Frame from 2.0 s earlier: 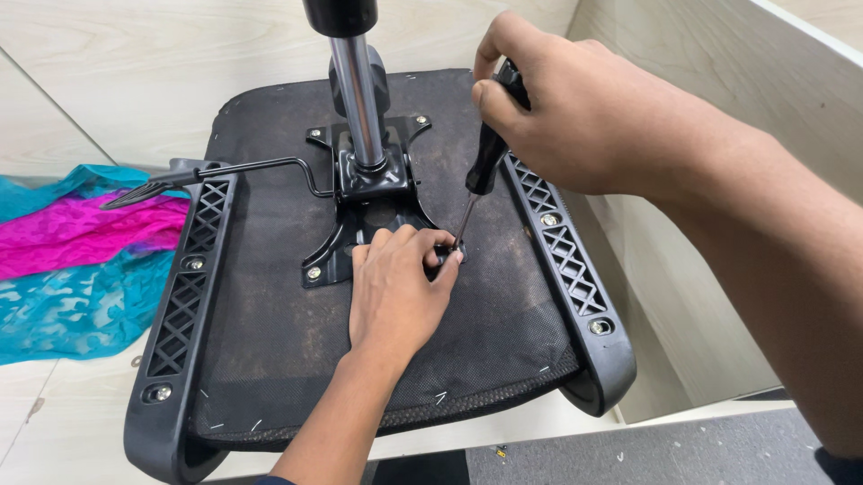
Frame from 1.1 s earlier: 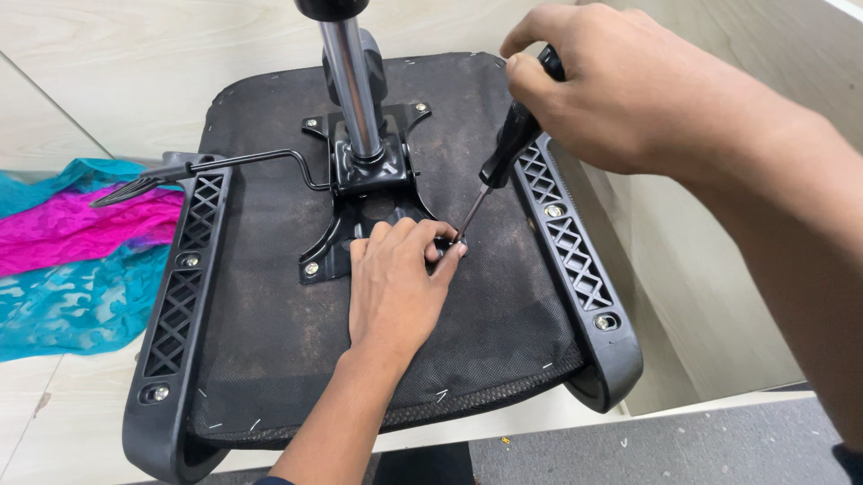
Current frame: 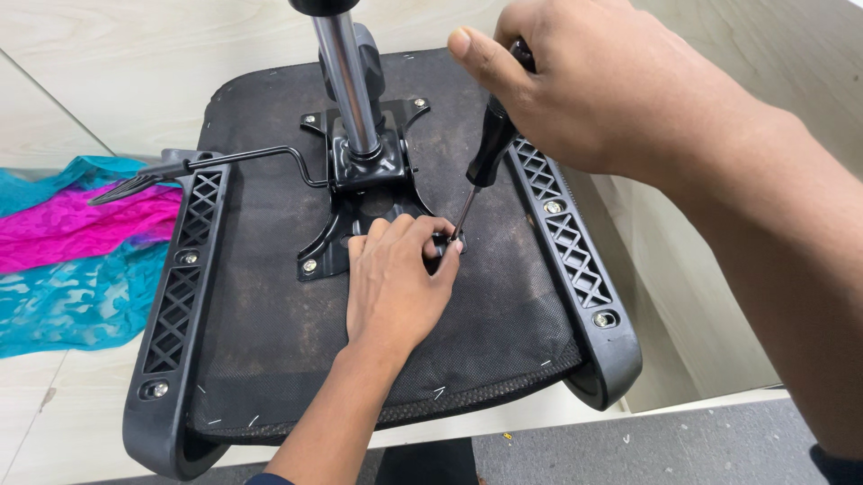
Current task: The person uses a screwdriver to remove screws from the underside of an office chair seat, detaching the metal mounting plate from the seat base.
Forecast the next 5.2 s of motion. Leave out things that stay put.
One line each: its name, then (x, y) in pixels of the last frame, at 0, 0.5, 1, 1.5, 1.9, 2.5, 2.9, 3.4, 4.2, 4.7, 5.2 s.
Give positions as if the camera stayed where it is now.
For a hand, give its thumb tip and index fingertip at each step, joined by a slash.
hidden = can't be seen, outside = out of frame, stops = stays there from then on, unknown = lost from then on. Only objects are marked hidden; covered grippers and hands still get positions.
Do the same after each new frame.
right hand: (482, 56)/(544, 97) (463, 50)/(505, 87) (487, 56)/(515, 81) (492, 65)/(508, 61) (497, 66)/(516, 66) (476, 64)/(497, 84) (471, 55)/(487, 69) (491, 68)/(495, 78) (497, 72)/(517, 69) (494, 75)/(514, 70) (480, 64)/(499, 69)

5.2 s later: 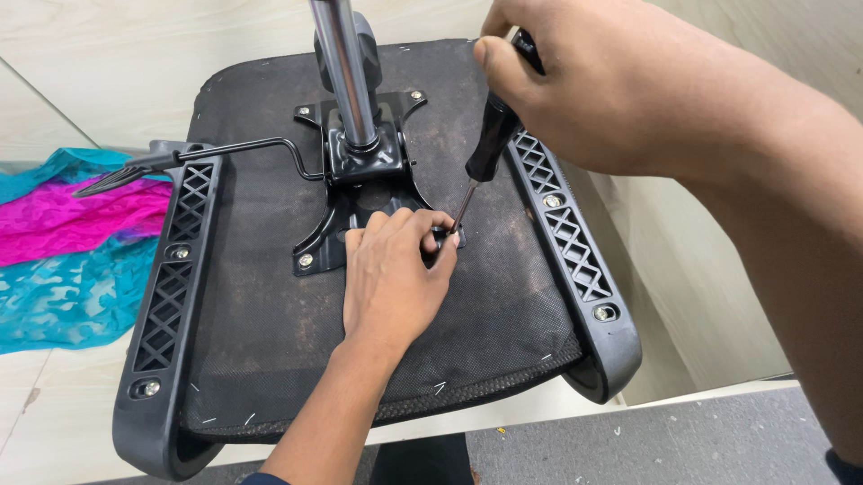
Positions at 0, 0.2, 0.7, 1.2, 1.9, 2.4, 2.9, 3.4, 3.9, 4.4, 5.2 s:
black-handled screwdriver: (487, 148) (488, 147) (492, 146) (500, 149) (506, 146) (505, 149) (493, 145) (503, 148) (495, 148) stops
right hand: (486, 50)/(503, 56) (476, 39)/(491, 42) (474, 35)/(509, 48) (511, 42)/(568, 97) (533, 61)/(545, 60) (515, 70)/(530, 78) (494, 55)/(510, 51) (523, 56)/(539, 88) (500, 66)/(518, 58) (484, 45)/(500, 49) (471, 40)/(487, 46)

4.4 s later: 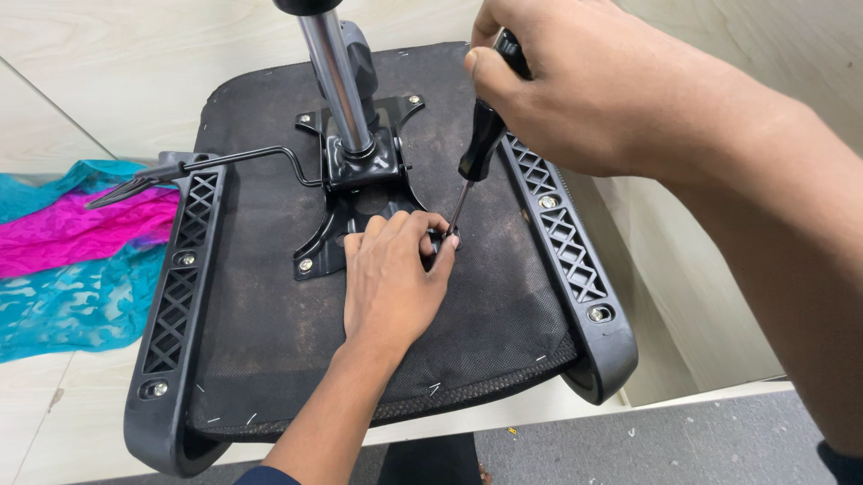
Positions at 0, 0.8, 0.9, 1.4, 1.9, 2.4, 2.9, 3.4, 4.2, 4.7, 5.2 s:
right hand: (461, 49)/(482, 51) (446, 45)/(467, 48) (455, 43)/(469, 61) (460, 37)/(513, 78) (478, 43)/(542, 82) (483, 49)/(545, 83) (484, 60)/(521, 79) (457, 51)/(472, 56) (455, 47)/(496, 62) (446, 49)/(470, 55) (482, 43)/(490, 61)

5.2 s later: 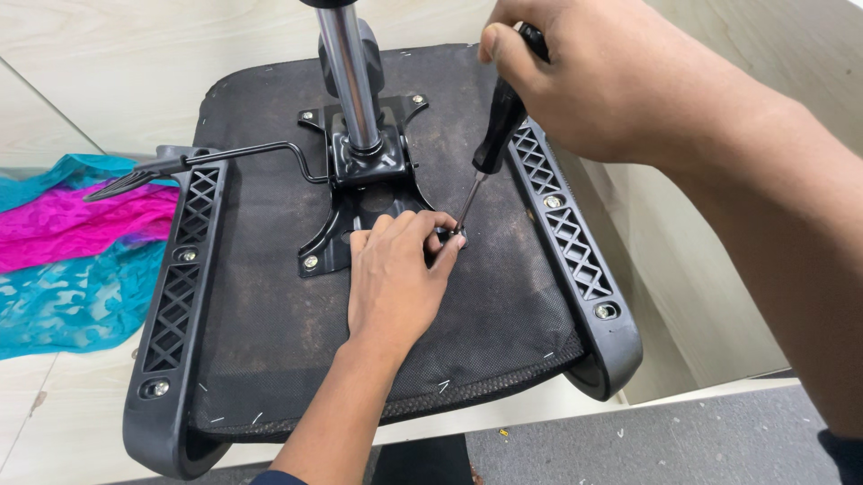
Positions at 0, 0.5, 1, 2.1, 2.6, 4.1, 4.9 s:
black-handled screwdriver: (495, 143) (481, 146) (472, 147) (489, 143) (473, 145) stops
right hand: (498, 42)/(503, 61) (470, 65)/(481, 50) (452, 43)/(471, 62) (484, 57)/(534, 81) (455, 54)/(500, 81) (459, 59)/(477, 70) (459, 66)/(504, 83)

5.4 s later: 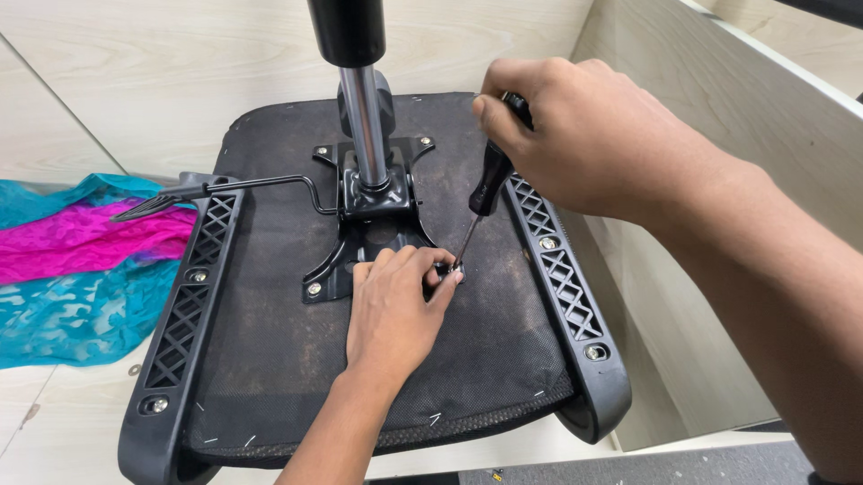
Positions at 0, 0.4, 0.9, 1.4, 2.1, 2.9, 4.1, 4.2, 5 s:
right hand: (491, 111)/(501, 119) (483, 107)/(521, 128) (483, 110)/(514, 120) (476, 108)/(503, 122) (470, 115)/(477, 97) (473, 105)/(484, 101) (482, 102)/(531, 124) (489, 114)/(526, 132) (496, 104)/(526, 108)

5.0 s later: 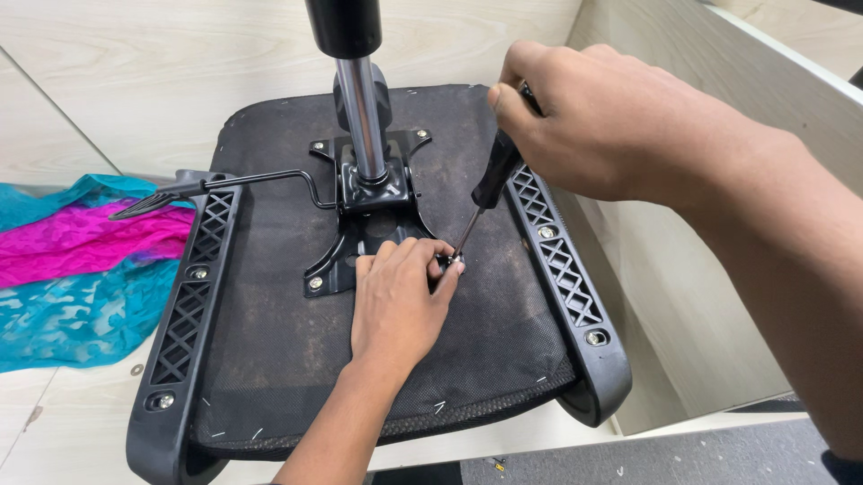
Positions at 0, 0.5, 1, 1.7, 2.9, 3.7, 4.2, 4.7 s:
black-handled screwdriver: (492, 179) (478, 176) (465, 179) (481, 181) (478, 183) (494, 190) (483, 186) (470, 175)
right hand: (498, 92)/(526, 96) (474, 107)/(489, 86) (444, 99)/(473, 101) (474, 102)/(495, 114) (464, 118)/(505, 139) (486, 129)/(521, 110) (454, 131)/(493, 110) (454, 121)/(457, 74)

